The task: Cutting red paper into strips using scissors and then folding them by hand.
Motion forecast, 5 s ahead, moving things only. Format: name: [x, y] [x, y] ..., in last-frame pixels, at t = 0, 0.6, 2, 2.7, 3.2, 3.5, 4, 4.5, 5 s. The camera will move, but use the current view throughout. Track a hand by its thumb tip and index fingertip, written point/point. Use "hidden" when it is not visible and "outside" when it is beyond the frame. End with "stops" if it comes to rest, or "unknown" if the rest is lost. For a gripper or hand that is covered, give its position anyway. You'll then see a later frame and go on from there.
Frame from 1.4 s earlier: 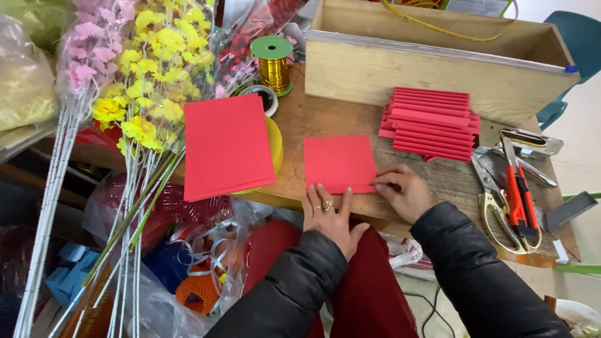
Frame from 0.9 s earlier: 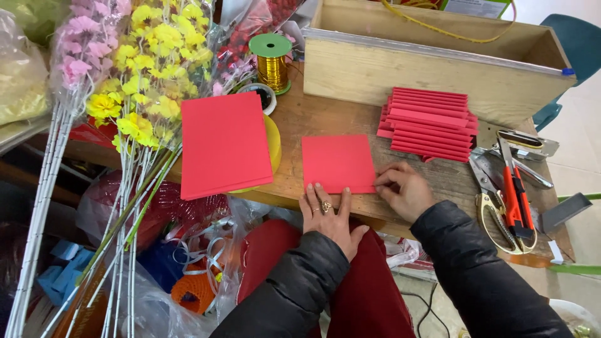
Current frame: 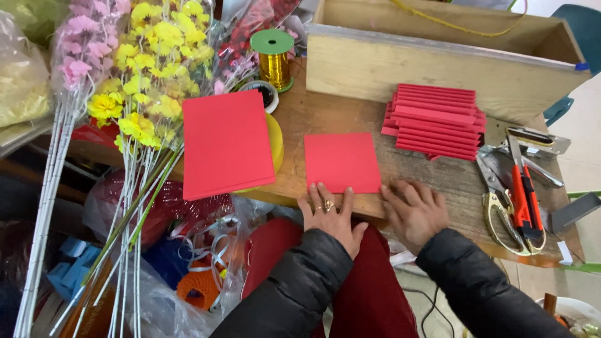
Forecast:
left hand: [365, 227]/[348, 191] [367, 228]/[348, 190] [344, 207]/[339, 183] [343, 190]/[340, 184] [342, 192]/[338, 187] [343, 193]/[338, 188] [343, 194]/[337, 191] [385, 234]/[353, 190] [381, 238]/[353, 191]
right hand: [383, 208]/[378, 190] [386, 207]/[381, 190] [366, 200]/[355, 174] [364, 185]/[365, 182] [370, 186]/[370, 184] [368, 188]/[368, 185] [369, 187]/[367, 184] [379, 188]/[375, 182] [378, 188]/[375, 182]

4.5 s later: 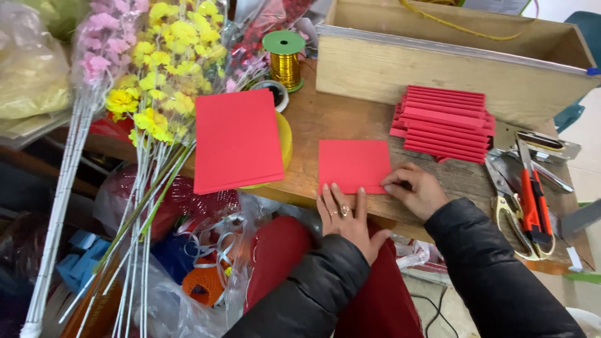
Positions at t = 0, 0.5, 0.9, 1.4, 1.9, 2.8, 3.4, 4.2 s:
red paper sheet with pleated edge: [354, 167] [353, 167] [354, 166] [354, 165] [353, 167] [357, 167] [339, 208] [337, 256]
left hand: [391, 234]/[361, 189] [387, 237]/[361, 190] [384, 236]/[359, 189] [374, 237]/[359, 190] [381, 232]/[360, 190] [342, 231]/[326, 187] [368, 278]/[375, 238] [323, 211]/[312, 198]
right hand: [386, 188]/[382, 182] [385, 188]/[382, 183] [389, 188]/[384, 184] [372, 209]/[364, 188] [399, 213]/[390, 190] [401, 209]/[397, 190] [382, 221]/[379, 224] [364, 245]/[365, 227]

